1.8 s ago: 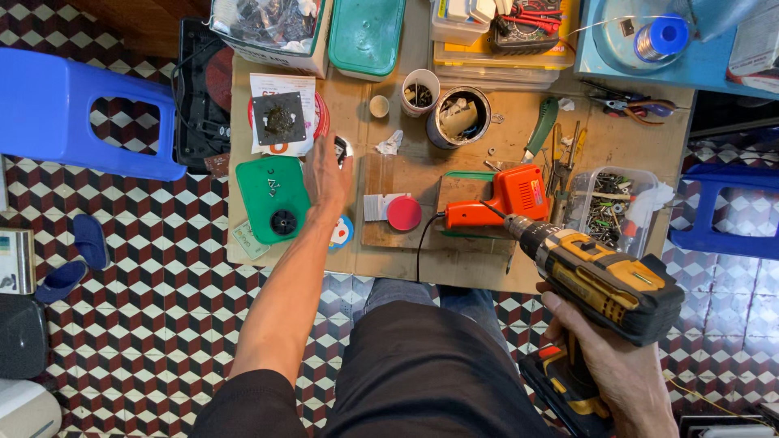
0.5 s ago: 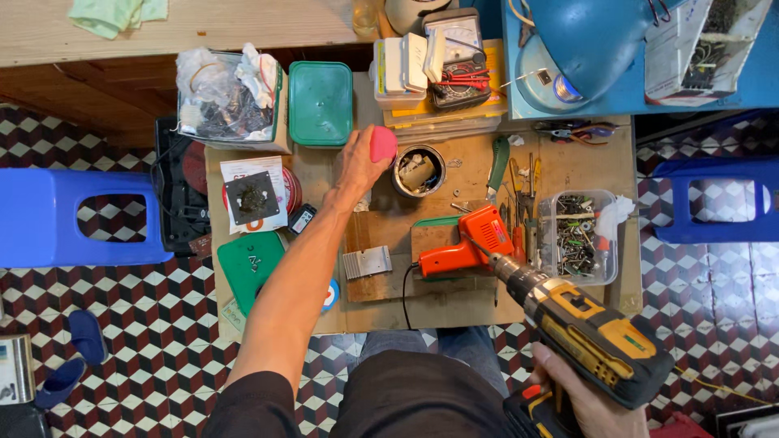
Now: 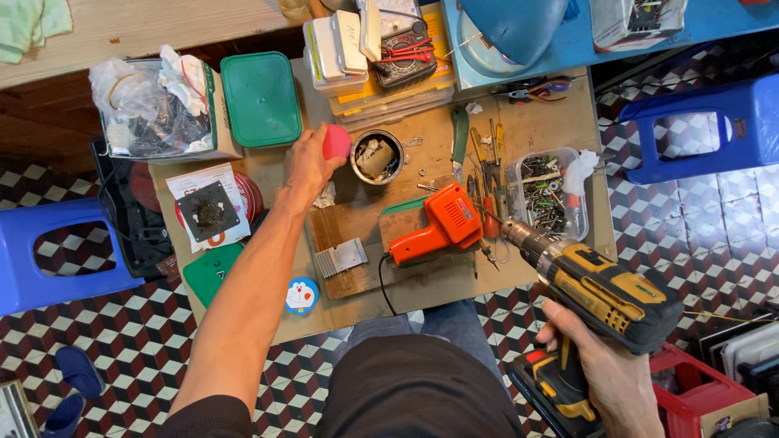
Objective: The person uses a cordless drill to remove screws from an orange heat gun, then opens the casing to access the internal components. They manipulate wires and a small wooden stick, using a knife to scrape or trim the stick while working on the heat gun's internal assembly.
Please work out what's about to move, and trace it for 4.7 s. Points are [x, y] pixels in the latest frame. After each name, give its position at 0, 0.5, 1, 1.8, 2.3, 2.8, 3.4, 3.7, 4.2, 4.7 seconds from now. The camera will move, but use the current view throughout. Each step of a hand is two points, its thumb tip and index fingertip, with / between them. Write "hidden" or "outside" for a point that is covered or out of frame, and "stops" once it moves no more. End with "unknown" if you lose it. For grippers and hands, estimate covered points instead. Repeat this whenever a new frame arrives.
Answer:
yellow and black cordless drill: [599, 290] [573, 250] [541, 194] [528, 186] [528, 178] [514, 201] [502, 208] [502, 215] [496, 227] [489, 217]
orange heat gun: [446, 223] [446, 223] [451, 219] [449, 224] [450, 221] [449, 238] [453, 236] [449, 235] [435, 246] [445, 239]
orange casing half: [450, 218] [450, 218] [452, 215] [451, 218] [452, 215] [451, 236] [455, 232] [450, 231] [434, 242] [444, 234]
left hand: [343, 164]/[322, 121] [357, 151]/[342, 125] [475, 236]/[450, 185] [467, 223]/[452, 186] [468, 221]/[454, 183] [464, 226]/[438, 198] [460, 235]/[436, 204] [459, 237]/[433, 202] [445, 240]/[425, 206] [455, 239]/[431, 201]
right hand: [553, 305]/[552, 294] [540, 276]/[537, 274] [512, 232]/[522, 219] [505, 219]/[513, 205] [499, 213]/[508, 199] [493, 234]/[496, 209] [484, 241]/[491, 224] [482, 249]/[487, 226] [481, 258]/[496, 216] [469, 251]/[486, 208]

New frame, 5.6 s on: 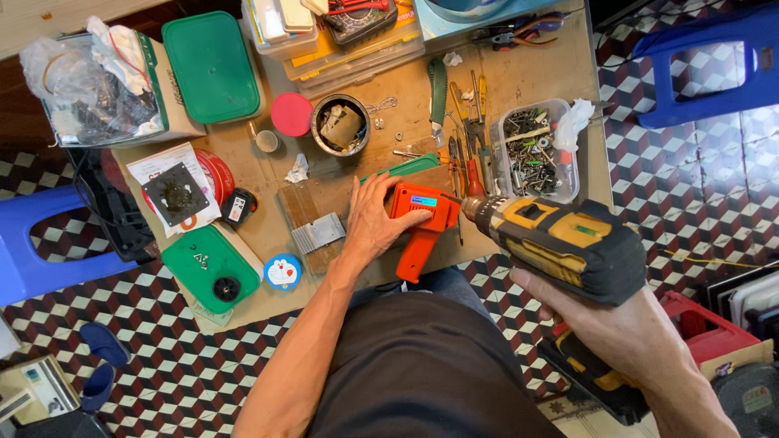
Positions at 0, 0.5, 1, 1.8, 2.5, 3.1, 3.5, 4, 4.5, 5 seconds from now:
yellow and black cordless drill: [560, 246] [550, 285] [530, 259] [485, 232] [475, 237] [470, 242] [468, 238] [466, 240] [461, 243] [449, 245]
orange heat gun: [424, 218] [431, 223] [410, 214] [407, 211] [405, 219] [407, 221] [406, 220] [408, 218] [406, 219] [402, 221]
orange casing half: [424, 212] [431, 219] [409, 209] [406, 206] [403, 214] [404, 216] [403, 214] [404, 212] [403, 213] [399, 216]
left hand: [425, 217]/[395, 179] [429, 242]/[432, 189] [414, 232]/[394, 187] [414, 230]/[392, 187] [411, 237]/[389, 196] stops
right hand: [519, 278]/[522, 248] [518, 317]/[518, 297] [494, 298]/[488, 270] [472, 271]/[485, 213] [462, 278]/[474, 232] [467, 286]/[480, 239] [465, 285]/[477, 237] [460, 286]/[468, 233] [458, 287]/[468, 236] [451, 286]/[458, 232]

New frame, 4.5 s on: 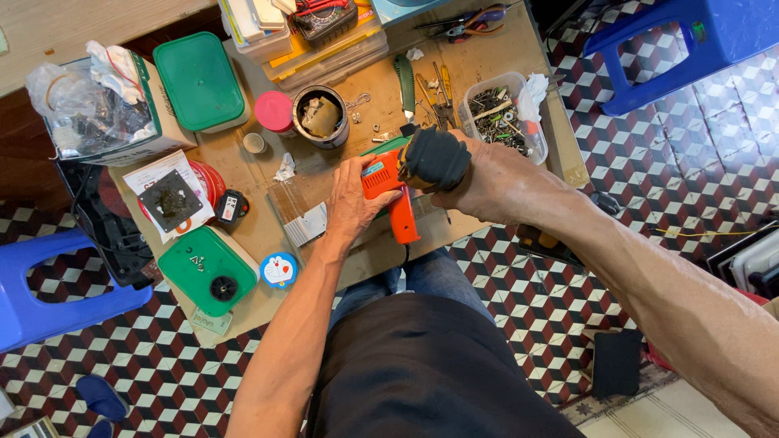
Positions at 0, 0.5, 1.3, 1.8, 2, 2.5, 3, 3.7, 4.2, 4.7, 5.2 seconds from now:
yellow and black cordless drill: [433, 162] [422, 170] [454, 129] [375, 93] [369, 84] [336, 101] [318, 105] [319, 100] [326, 100] [321, 105] [328, 108]
orange heat gun: [388, 180] [385, 183] [383, 171] [377, 166] [373, 162] stops
orange casing half: [385, 175] [381, 179] [379, 166] [373, 164] [369, 160] stops
left hand: [398, 195]/[372, 158] [398, 196]/[371, 158] [388, 188]/[345, 145] [377, 188]/[346, 149] [377, 186]/[345, 143] [376, 183]/[342, 141] [374, 184]/[343, 140] stops
right hand: [437, 201]/[440, 158] [431, 205]/[431, 159] [442, 184]/[452, 167] [385, 156]/[401, 147] [383, 153]/[398, 139] [370, 156]/[382, 134] [357, 155]/[358, 119] [353, 153]/[363, 125] [359, 154]/[372, 129] [356, 159]/[362, 123] [364, 162]/[368, 130]

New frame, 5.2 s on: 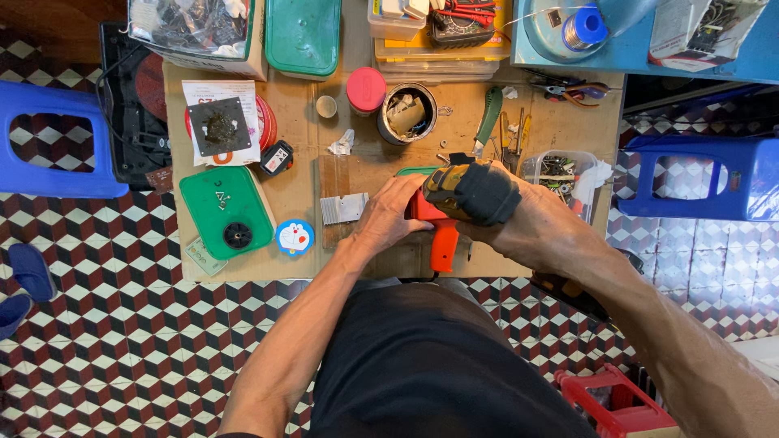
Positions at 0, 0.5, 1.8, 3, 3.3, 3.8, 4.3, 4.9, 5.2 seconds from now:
yellow and black cordless drill: [472, 195] [474, 192] [610, 285] [600, 138] [580, 143] stops
orange casing half: [433, 207] [436, 207] [448, 211] [437, 212] [437, 207] [437, 210] [426, 216] stops
left hand: [429, 231]/[429, 176] [432, 229]/[425, 176] [431, 237]/[426, 184] [429, 238]/[416, 189] [426, 231]/[417, 183] [422, 238]/[424, 187] [413, 236]/[407, 191] stops
right hand: [457, 232]/[468, 198] [456, 226]/[469, 189] [567, 296]/[558, 285] [591, 161]/[590, 164] [569, 164]/[572, 162] [539, 220]/[537, 211] [433, 239]/[434, 193] [437, 234]/[428, 195] [441, 232]/[430, 195]

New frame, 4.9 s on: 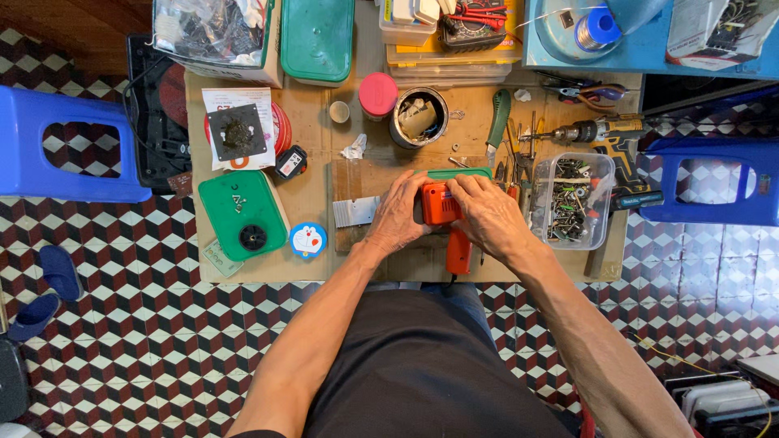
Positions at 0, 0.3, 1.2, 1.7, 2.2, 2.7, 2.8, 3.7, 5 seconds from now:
orange casing half: [447, 202] [447, 206] [469, 212] [477, 212] [503, 217] [504, 217] [504, 218] [491, 214] [449, 210]
left hand: [436, 228]/[427, 178] [437, 228]/[428, 179] [441, 232]/[430, 183] [439, 231]/[430, 182] [434, 231]/[430, 183] [430, 240]/[425, 188] [435, 241]/[431, 205] [436, 254]/[431, 250] [415, 232]/[413, 228]
right hand: [459, 224]/[450, 182] [464, 222]/[452, 182] [474, 231]/[477, 184] [481, 232]/[488, 184] [505, 239]/[524, 193] [503, 240]/[524, 194] [502, 240]/[523, 193] [490, 238]/[507, 185] [464, 228]/[459, 186]

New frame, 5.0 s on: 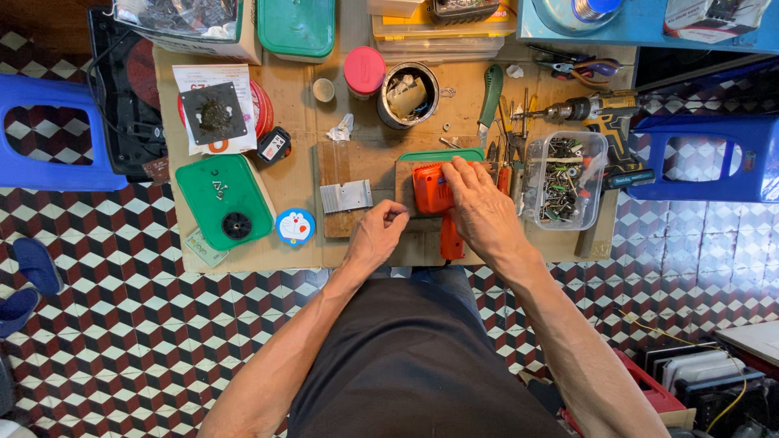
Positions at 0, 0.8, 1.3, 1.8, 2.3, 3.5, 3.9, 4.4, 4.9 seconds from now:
orange heat gun: [443, 198] [450, 195] [451, 204] [449, 201] [447, 198] [463, 197] [513, 218] [526, 227] [526, 223]
orange casing half: [439, 191] [449, 189] [451, 197] [449, 195] [446, 192] [462, 190] [514, 212] [528, 221] [527, 217]
left hand: [405, 215]/[403, 211] [428, 195]/[404, 153] [433, 224]/[448, 171] [435, 221]/[446, 169] [427, 220]/[434, 162] [400, 173]/[417, 176] [397, 179]/[396, 170] [418, 187]/[413, 184] [470, 205]/[473, 196]
right hand: [455, 210]/[449, 166] [480, 234]/[500, 211] [454, 249]/[463, 237] [449, 245]/[443, 234] [447, 230]/[433, 226] [473, 228]/[465, 234] [517, 250]/[507, 254] [528, 258]/[518, 261] [529, 256]/[519, 259]

